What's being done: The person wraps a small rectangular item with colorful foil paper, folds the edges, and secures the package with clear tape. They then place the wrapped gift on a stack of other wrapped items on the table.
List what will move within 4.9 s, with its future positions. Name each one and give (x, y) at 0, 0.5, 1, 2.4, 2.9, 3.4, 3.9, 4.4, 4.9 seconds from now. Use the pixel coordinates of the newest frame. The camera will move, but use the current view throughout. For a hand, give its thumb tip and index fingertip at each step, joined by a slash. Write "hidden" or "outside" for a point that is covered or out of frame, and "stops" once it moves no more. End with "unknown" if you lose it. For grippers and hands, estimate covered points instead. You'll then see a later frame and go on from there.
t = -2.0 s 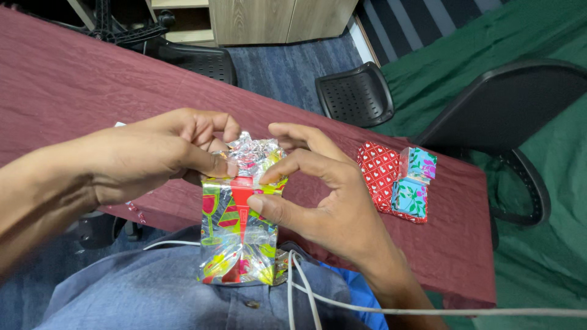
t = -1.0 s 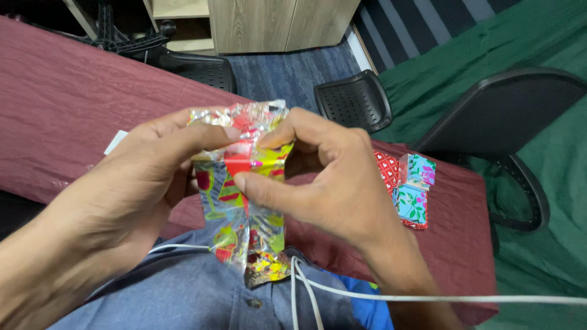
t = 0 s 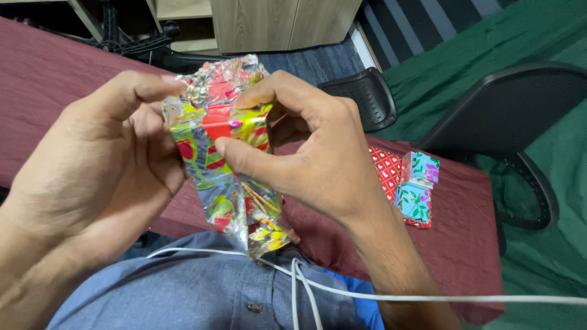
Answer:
box wrapped in colorful foil: (225, 156) (216, 171) (219, 176) (280, 191) (284, 174) (298, 161) (292, 159) (308, 156) (304, 164)
left hand: (160, 94)/(181, 105) (212, 115)/(213, 117) (209, 117)/(220, 115) (281, 120)/(281, 126) (261, 90)/(293, 113) (307, 93)/(304, 105) (285, 96)/(287, 101) (277, 96)/(276, 94) (282, 94)/(293, 70)
right hand: (224, 149)/(240, 111) (212, 165)/(221, 127) (211, 165)/(234, 100) (284, 176)/(307, 147) (299, 162)/(312, 141) (303, 159)/(325, 140) (307, 156)/(325, 136) (333, 150)/(339, 126) (342, 153)/(336, 131)

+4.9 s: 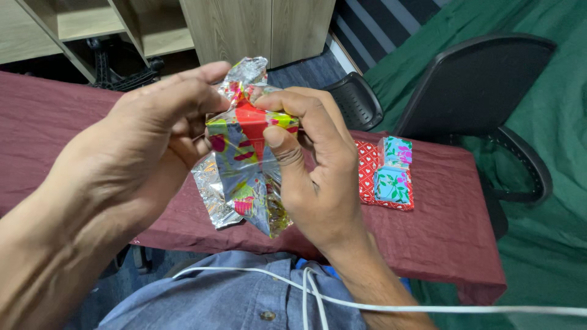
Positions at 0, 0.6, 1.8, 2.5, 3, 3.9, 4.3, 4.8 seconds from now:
box wrapped in colorful foil: (248, 151) (250, 156) (263, 162) (263, 162) (272, 164) (255, 174) (247, 182) (246, 180)
left hand: (216, 90)/(231, 70) (239, 98)/(259, 90) (262, 110)/(269, 95) (269, 116)/(273, 98) (259, 108)/(274, 84) (221, 101)/(258, 111) (240, 110)/(257, 135) (237, 116)/(255, 133)
right hand: (265, 129)/(266, 113) (266, 120)/(268, 112) (276, 125)/(272, 109) (274, 125)/(278, 85) (288, 123)/(277, 110) (273, 124)/(264, 113) (267, 130)/(259, 113) (261, 127)/(254, 110)

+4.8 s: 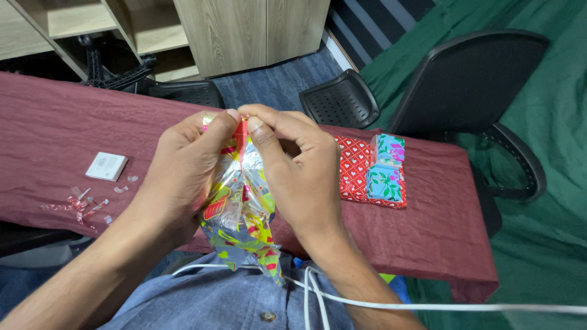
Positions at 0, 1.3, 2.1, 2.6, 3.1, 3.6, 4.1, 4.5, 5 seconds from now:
box wrapped in colorful foil: (238, 179) (224, 190) (203, 218) (209, 205) (230, 184) (231, 179) (225, 178) (216, 174) (202, 160)
piece of clear tape: hidden hidden (131, 157) (131, 157) (131, 157) (139, 150) (101, 121) (36, 69) (156, 104)
left hand: (229, 114)/(248, 132) (212, 128)/(225, 133) (188, 174)/(204, 181) (182, 169)/(197, 173) (160, 195)/(157, 202) (166, 193)/(169, 187) (161, 198)/(158, 193) (135, 163)/(138, 164) (157, 114)/(152, 98)
right hand: (253, 125)/(246, 108) (240, 135)/(264, 106) (204, 172)/(228, 158) (206, 164)/(214, 158) (240, 150)/(257, 147) (241, 147)/(258, 143) (236, 145)/(254, 141) (222, 139)/(245, 129) (197, 122)/(229, 94)

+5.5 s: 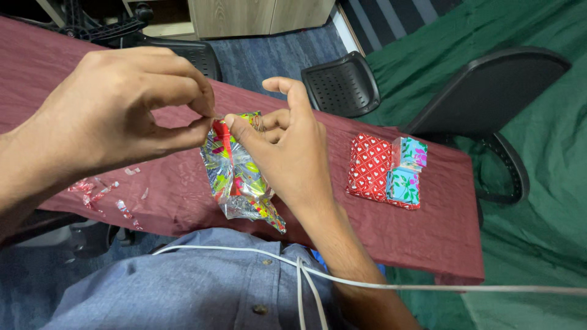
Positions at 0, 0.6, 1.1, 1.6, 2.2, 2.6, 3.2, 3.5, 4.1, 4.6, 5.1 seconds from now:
box wrapped in colorful foil: (232, 163) (232, 167) (231, 168) (229, 168) (227, 164) (226, 162) (227, 137) (231, 137) (236, 121) (238, 125) (235, 126)
left hand: (203, 131)/(199, 110) (197, 141)/(199, 121) (193, 146)/(195, 123) (203, 147)/(206, 122) (205, 138)/(202, 119) (205, 141)/(199, 125) (167, 56)/(165, 69) (211, 83)/(213, 108) (220, 79)/(224, 99) (221, 94)/(214, 95) (237, 81)/(248, 79)
right hand: (231, 123)/(264, 87) (230, 127)/(263, 92) (229, 129)/(265, 94) (228, 128)/(262, 94) (225, 124)/(259, 88) (223, 123)/(258, 86) (243, 93)/(278, 67) (235, 97)/(284, 59) (254, 86)/(312, 53) (268, 91)/(314, 65) (274, 83)/(265, 66)

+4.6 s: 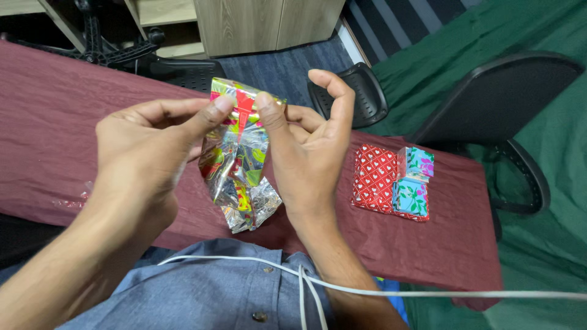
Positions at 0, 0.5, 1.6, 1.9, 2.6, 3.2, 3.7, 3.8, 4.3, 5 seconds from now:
box wrapped in colorful foil: (238, 138) (235, 139) (235, 161) (244, 161) (212, 106) (243, 146) (244, 173) (238, 169) (251, 165) (253, 179)
left hand: (221, 108)/(216, 109) (236, 95)/(247, 93) (231, 123)/(239, 107) (230, 142)/(236, 114) (196, 117)/(195, 106) (180, 132)/(202, 117) (225, 130)/(233, 138) (214, 129)/(227, 136) (222, 114)/(202, 94) (223, 99)/(217, 97)
right hand: (266, 104)/(310, 76) (271, 96)/(263, 80) (265, 118)/(253, 115) (276, 116)/(264, 114) (277, 121)/(259, 123) (272, 140)/(278, 120) (270, 139)/(271, 116) (270, 141)/(277, 118) (264, 142)/(284, 143) (254, 164)/(289, 122)

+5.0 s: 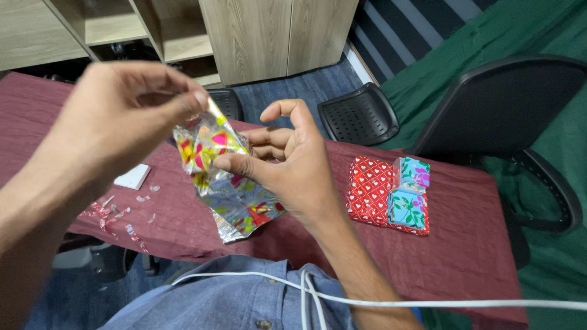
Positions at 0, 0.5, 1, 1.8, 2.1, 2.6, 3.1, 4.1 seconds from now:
box wrapped in colorful foil: (231, 176) (233, 175) (235, 170) (237, 165) (237, 162) (238, 165) (236, 167) (220, 165)
left hand: (200, 101)/(199, 102) (204, 132)/(203, 126) (203, 117)/(192, 112) (179, 116)/(185, 123) (166, 111)/(172, 120) (175, 119)/(201, 118) (180, 129)/(188, 148) (213, 136)/(226, 138)
right hand: (227, 159)/(265, 122) (236, 148)/(271, 116) (238, 144)/(273, 113) (262, 134)/(287, 108) (261, 137)/(287, 111) (261, 135)/(287, 109) (261, 127)/(262, 117) (238, 140)/(249, 122)

